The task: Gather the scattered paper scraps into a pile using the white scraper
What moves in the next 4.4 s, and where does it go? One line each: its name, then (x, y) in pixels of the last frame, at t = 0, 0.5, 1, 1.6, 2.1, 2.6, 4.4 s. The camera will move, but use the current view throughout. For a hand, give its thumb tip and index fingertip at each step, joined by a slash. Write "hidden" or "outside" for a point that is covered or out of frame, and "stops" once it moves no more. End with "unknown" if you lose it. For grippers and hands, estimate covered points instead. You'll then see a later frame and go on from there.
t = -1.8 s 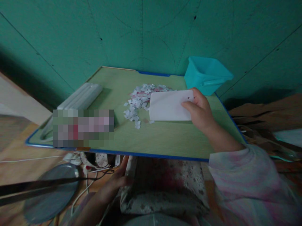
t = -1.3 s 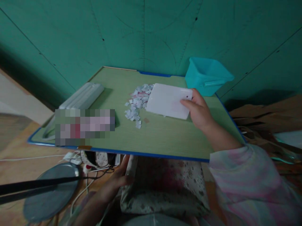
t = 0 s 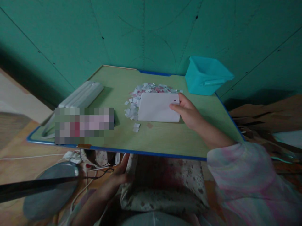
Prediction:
white plastic scraper: (159, 107) (159, 109) (158, 106) (157, 110) (159, 114) (161, 111) (158, 136)
right hand: (167, 105)/(167, 98) (168, 106)/(166, 98) (165, 105)/(166, 96) (166, 108)/(165, 101) (167, 111)/(167, 105) (170, 110)/(171, 104) (171, 136)/(168, 131)

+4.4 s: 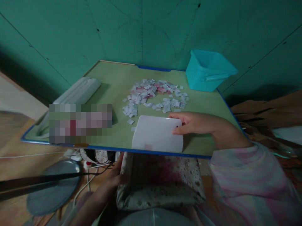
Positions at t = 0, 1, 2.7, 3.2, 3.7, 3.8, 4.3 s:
white plastic scraper: (158, 134) (182, 88) (157, 98) (148, 95) (168, 96) (178, 91) (172, 95)
pile of white and pink paper scraps: (149, 93) (149, 93) (146, 85) (140, 86) (137, 96) stops
right hand: (171, 134)/(168, 129) (191, 84)/(193, 82) (167, 97)/(166, 93) (152, 93)/(157, 90) (175, 90)/(179, 91) (183, 85)/(188, 86) (178, 88)/(180, 87)

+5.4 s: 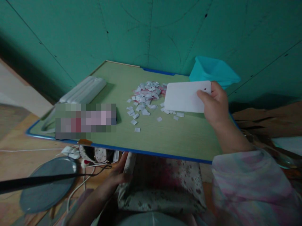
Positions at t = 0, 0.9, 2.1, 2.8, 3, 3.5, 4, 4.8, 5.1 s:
white plastic scraper: (187, 97) (180, 98) (173, 103) (166, 121) (166, 118) (161, 134) (164, 134) (173, 123) (184, 96)
right hand: (195, 91)/(197, 92) (188, 92)/(191, 91) (180, 98)/(182, 95) (176, 119)/(176, 114) (175, 119)/(177, 113) (173, 135)/(174, 129) (177, 136)/(178, 130) (179, 117)/(179, 111) (194, 87)/(190, 84)

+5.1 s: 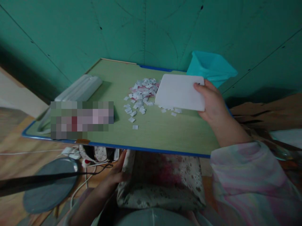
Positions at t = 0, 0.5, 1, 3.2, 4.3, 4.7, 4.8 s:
white plastic scraper: (181, 92) (175, 90) (170, 92) (176, 99) (174, 101) (169, 99) (171, 98)
right hand: (191, 83)/(187, 79) (182, 92)/(183, 80) (178, 91)/(177, 81) (186, 93)/(190, 91) (181, 96)/(184, 92) (177, 97)/(180, 92) (178, 96)/(182, 91)

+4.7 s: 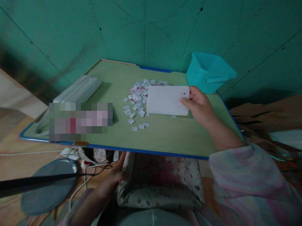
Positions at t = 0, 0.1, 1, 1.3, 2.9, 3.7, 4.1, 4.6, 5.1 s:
white plastic scraper: (168, 100) (170, 99) (164, 108) (161, 104) (174, 96) (181, 97) (179, 101) (165, 97) (172, 102)
pile of white and pink paper scraps: (141, 94) (142, 94) (146, 90) (145, 86) (143, 94) (145, 94) (146, 94) (139, 95) (143, 94)
right hand: (177, 99)/(180, 93) (178, 98)/(182, 93) (173, 105)/(176, 99) (173, 105)/(176, 98) (183, 95)/(184, 90) (190, 91)/(192, 90) (190, 96)/(190, 92) (174, 97)/(177, 91) (181, 98)/(181, 92)

